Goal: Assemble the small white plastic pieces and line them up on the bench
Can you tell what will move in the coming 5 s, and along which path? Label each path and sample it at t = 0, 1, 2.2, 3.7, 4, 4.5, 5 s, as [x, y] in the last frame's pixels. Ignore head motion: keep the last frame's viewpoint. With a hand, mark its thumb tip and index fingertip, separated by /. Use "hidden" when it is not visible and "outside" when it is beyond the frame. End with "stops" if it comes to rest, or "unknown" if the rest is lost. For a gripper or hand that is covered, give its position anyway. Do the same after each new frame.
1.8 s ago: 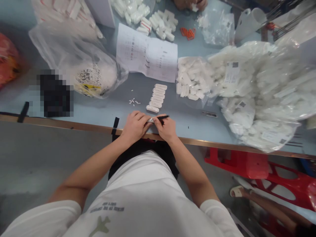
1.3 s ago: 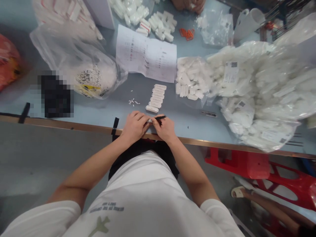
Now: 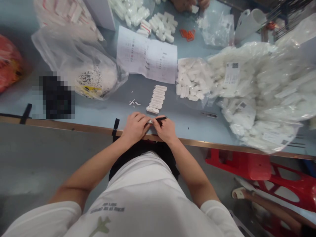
right hand: [152, 119]/[152, 121] [152, 119]/[152, 121] [152, 119]/[152, 119] [150, 119]/[150, 120] [150, 119]/[150, 121] [149, 119]/[149, 120] [152, 113]/[151, 114]

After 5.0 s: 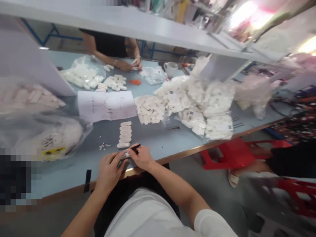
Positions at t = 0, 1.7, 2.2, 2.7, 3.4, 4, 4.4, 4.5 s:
black tweezers: [134, 148] hidden hidden [170, 139] [152, 140] stops
white oblong plastic piece: [126, 155] [133, 153] [133, 153] [133, 153] [133, 153] [135, 152] [123, 151] [124, 151]
left hand: [125, 160]/[125, 155] [124, 164]/[126, 156] [124, 164]/[126, 156] [124, 164]/[126, 157] [101, 144]/[103, 142] [131, 155]/[132, 153] [119, 155]/[119, 150] [119, 157]/[119, 151]

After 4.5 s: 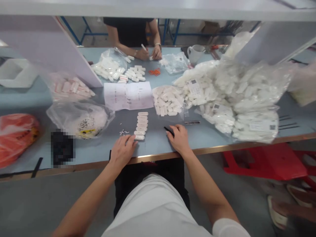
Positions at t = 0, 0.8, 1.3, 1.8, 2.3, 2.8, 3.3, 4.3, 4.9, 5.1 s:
white oblong plastic piece: [139, 138] [138, 137] [138, 137] [138, 137] [138, 137] [144, 131] stops
white oblong plastic piece: hidden [169, 113] [158, 126] [147, 144] [153, 139] [154, 140] [148, 142] stops
left hand: [135, 142]/[135, 137] [133, 145]/[134, 140] [134, 143]/[134, 138] [141, 147]/[141, 142] [135, 142]/[140, 137] [141, 133]/[144, 129] [106, 135]/[107, 133] [117, 131]/[124, 125] [113, 135]/[121, 128] [117, 138]/[126, 131]
right hand: [169, 130]/[170, 126] [169, 117]/[170, 113] [160, 131]/[160, 127] [151, 147]/[147, 143] [156, 142]/[153, 138] [156, 142]/[154, 139] [150, 144]/[148, 138] stops

